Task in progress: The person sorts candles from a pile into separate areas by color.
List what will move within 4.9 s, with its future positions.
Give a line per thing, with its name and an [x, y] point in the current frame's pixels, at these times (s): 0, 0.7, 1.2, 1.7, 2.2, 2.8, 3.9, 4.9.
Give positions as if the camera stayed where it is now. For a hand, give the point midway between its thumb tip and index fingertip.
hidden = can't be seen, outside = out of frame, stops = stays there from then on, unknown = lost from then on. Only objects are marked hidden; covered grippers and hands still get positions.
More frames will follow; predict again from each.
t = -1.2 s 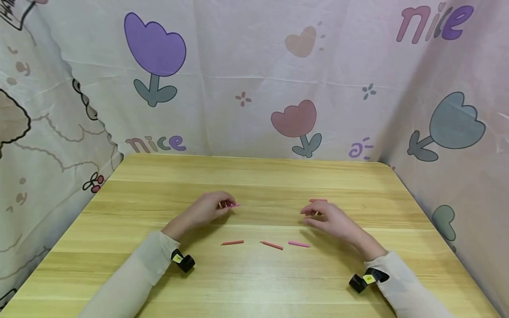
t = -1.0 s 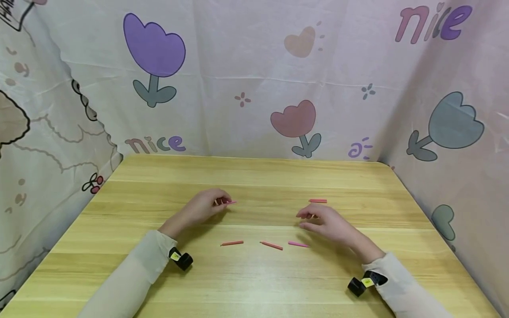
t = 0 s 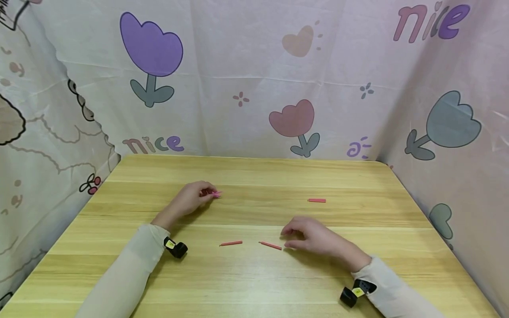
red candle: [270, 246] [270, 246] [270, 245] [271, 244] [271, 243] [271, 244] [271, 243] [285, 228]
right hand: [278, 243] [269, 248] [267, 249] [268, 248] [267, 246] [269, 247] [268, 247] [281, 231]

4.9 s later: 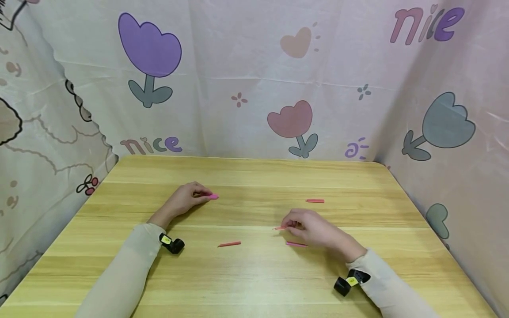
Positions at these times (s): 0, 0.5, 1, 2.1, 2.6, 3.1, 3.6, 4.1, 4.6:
red candle: [283, 228] [296, 217] [306, 208] [314, 199] stops
left hand: [204, 198] [204, 198] [204, 198] [210, 200] [216, 212] [221, 225] [224, 239] [225, 244] [224, 247]
right hand: [280, 231] [291, 219] [300, 210] [311, 202] stops

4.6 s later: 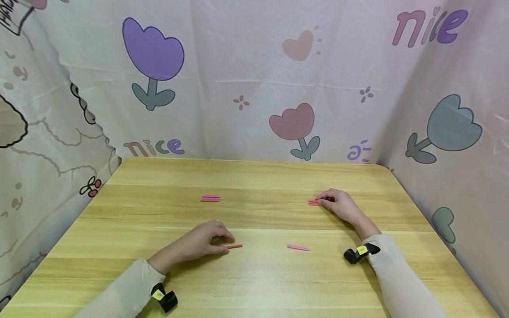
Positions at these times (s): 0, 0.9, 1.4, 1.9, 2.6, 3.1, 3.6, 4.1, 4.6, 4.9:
red candle: [231, 246] [230, 245] [228, 247] [227, 241] [242, 226] [258, 214] [271, 204] [284, 197] [297, 191] [303, 191]
left hand: [226, 250] [221, 250] [215, 250] [219, 247] [234, 231] [249, 219] [263, 209] [278, 201] [290, 195] [297, 194]

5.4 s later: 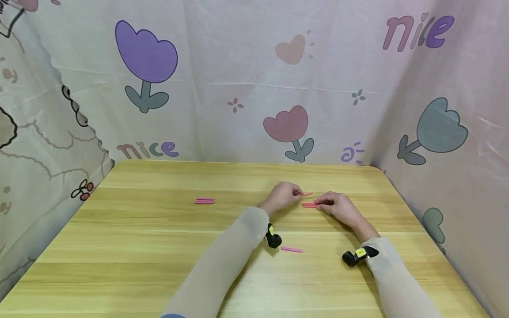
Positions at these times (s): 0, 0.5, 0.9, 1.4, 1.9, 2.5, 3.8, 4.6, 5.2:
left hand: [299, 198] [302, 200] [304, 202] [305, 204] [305, 207] [303, 206] [282, 215] [251, 209] [227, 202]
right hand: [312, 206] [315, 203] [313, 204] [313, 205] [312, 205] [313, 205] [302, 220] [292, 238] [289, 248]

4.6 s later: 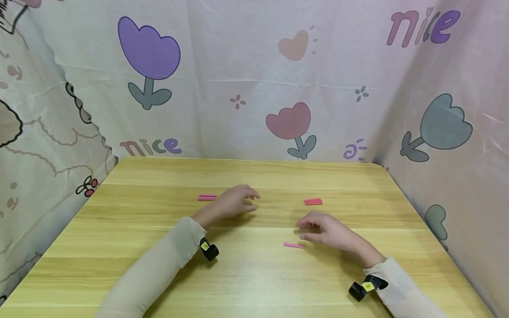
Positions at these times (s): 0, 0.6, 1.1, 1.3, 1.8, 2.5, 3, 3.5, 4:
pink candle: [294, 246] [294, 246] [294, 245] [295, 244] [294, 245] [291, 241] [279, 229] [262, 215] [247, 203]
left hand: [254, 205] [230, 199] [215, 198] [211, 197] [205, 196] [200, 197] stops
right hand: [295, 235] [291, 245] [291, 247] [291, 247] [292, 248] [289, 245] [276, 232] [257, 219] [241, 207]

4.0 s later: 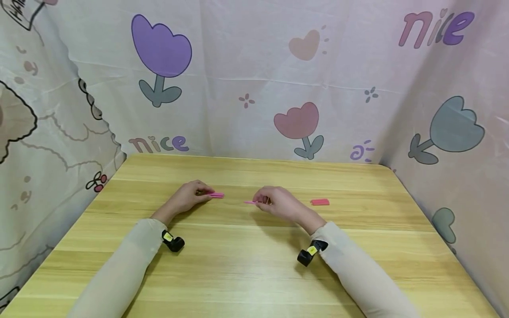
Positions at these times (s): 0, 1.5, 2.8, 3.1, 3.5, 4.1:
pink candle: [254, 201] [223, 189] [215, 192] stops
right hand: [250, 206] [221, 192] [212, 193] [213, 196] [213, 197] [229, 192]

